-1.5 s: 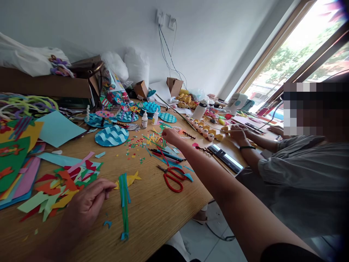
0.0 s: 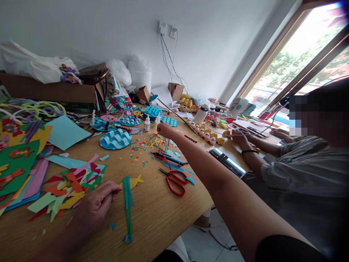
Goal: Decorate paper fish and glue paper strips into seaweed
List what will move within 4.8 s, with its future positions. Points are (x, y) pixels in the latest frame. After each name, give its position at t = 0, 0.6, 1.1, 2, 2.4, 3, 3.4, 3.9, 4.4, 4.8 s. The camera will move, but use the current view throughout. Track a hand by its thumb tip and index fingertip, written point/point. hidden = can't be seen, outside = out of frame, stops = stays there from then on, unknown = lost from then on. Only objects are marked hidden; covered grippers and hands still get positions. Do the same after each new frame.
short blue paper strip: hidden (164, 136) (157, 188) (145, 194) (141, 198) (137, 194) (146, 189) (157, 177) (162, 179) (162, 179)
left hand: (114, 192)/(122, 193) (119, 183)/(122, 178) (137, 162)/(135, 163) (139, 171)/(139, 169) (138, 172)/(135, 170) (137, 171)/(134, 174) (144, 169)/(141, 173) (151, 163)/(151, 165) (147, 156)/(152, 156) (136, 157)/(139, 156)
right hand: (161, 133)/(157, 133) (167, 139)/(165, 138) (155, 173)/(149, 174) (149, 189)/(142, 191) (146, 191)/(142, 192) (142, 195)/(139, 198) (148, 194)/(147, 198) (167, 147)/(165, 148) (165, 148)/(165, 149) (164, 150)/(165, 149)

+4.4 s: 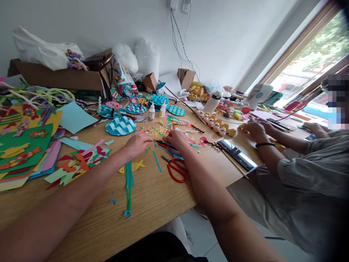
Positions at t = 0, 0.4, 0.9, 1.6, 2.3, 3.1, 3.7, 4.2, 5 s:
long green paper strip: hidden hidden (170, 128) (172, 129) (170, 128) (163, 126) (141, 146) (138, 153) (139, 167)
left hand: (149, 142)/(154, 143) (136, 142)/(140, 142) (133, 148)/(135, 149) (133, 151)/(136, 151) (134, 152)/(136, 152) (135, 146)/(135, 146) (141, 141)/(139, 143) (139, 146)/(136, 148) (140, 154)/(136, 156)
right hand: (168, 136)/(169, 137) (168, 138)/(169, 138) (166, 137)/(168, 138) (172, 137)/(172, 136) (167, 138)/(167, 139) (168, 127)/(167, 128) (149, 159)/(148, 154) (152, 168)/(141, 162) (145, 179)/(138, 180)

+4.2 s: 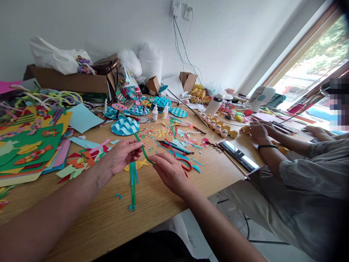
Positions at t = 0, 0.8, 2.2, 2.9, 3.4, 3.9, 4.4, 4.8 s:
long green paper strip: (144, 151) (144, 164) (138, 169) (149, 166) (158, 188) (152, 186) (146, 165) (148, 174)
left hand: (145, 145)/(142, 147) (145, 152)/(141, 154) (137, 156)/(136, 158) (137, 151)/(135, 151) (145, 158)/(141, 158) (148, 157)/(142, 161) (145, 151)/(139, 155) (144, 154)/(139, 156)
right hand: (157, 166)/(146, 159) (150, 175)/(143, 176) (139, 187)/(137, 186) (166, 165)/(155, 167) (151, 174)/(149, 179) (145, 170)/(148, 178) (149, 178)/(140, 175) (150, 175)/(143, 174)

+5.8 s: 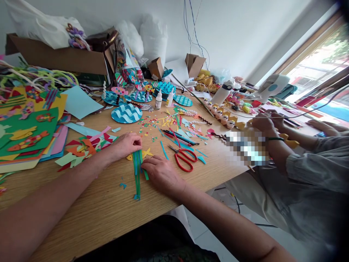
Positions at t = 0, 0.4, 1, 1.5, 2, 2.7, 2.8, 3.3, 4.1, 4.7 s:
long green paper strip: (143, 165) (144, 166) (143, 166) (144, 167) (142, 165) (143, 174) stops
right hand: (145, 170)/(142, 171) (144, 171)/(142, 172) (144, 171)/(141, 172) (144, 171)/(140, 172) (138, 186)/(143, 178) (151, 147)/(148, 152) (148, 147)/(145, 153) (141, 152)/(138, 157) (141, 147)/(138, 152) (140, 150)/(138, 156)

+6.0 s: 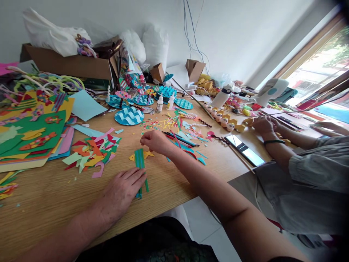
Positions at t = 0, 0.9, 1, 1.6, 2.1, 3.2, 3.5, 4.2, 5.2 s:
short blue paper strip: (168, 159) (165, 152) (165, 151) (162, 151) (157, 151) (149, 150) (147, 151) (144, 157) (144, 157)
left hand: (133, 183)/(146, 177) (138, 147)/(141, 148) (141, 147)/(144, 147) (139, 145)/(142, 146) (151, 146)/(148, 155) (152, 143)/(144, 145) (148, 143)/(143, 147) (146, 148)/(143, 150) (145, 149)/(143, 150)
right hand: (144, 143)/(141, 147) (170, 161)/(170, 160) (169, 161)/(171, 161) (173, 157)/(171, 158) (168, 157)/(167, 160) (157, 158)/(151, 158) (152, 161)/(150, 162) (148, 168)/(147, 168) (147, 169)/(149, 171)

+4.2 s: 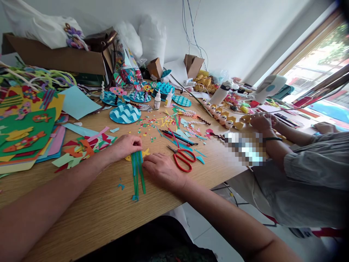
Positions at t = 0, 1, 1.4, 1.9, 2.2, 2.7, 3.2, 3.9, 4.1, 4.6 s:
left hand: (143, 148)/(140, 150) (142, 148)/(140, 149) (142, 148)/(140, 149) (140, 147)/(139, 149) (139, 142)/(139, 146) (130, 162)/(144, 159) (132, 168)/(145, 163) (133, 174)/(145, 171) stops
right hand: (145, 168)/(145, 169) (144, 169)/(147, 172) (144, 170)/(146, 173) (138, 177)/(145, 173) (139, 177)/(145, 173) (139, 178)/(145, 173) (145, 173)/(149, 171) (140, 148)/(138, 153) stops

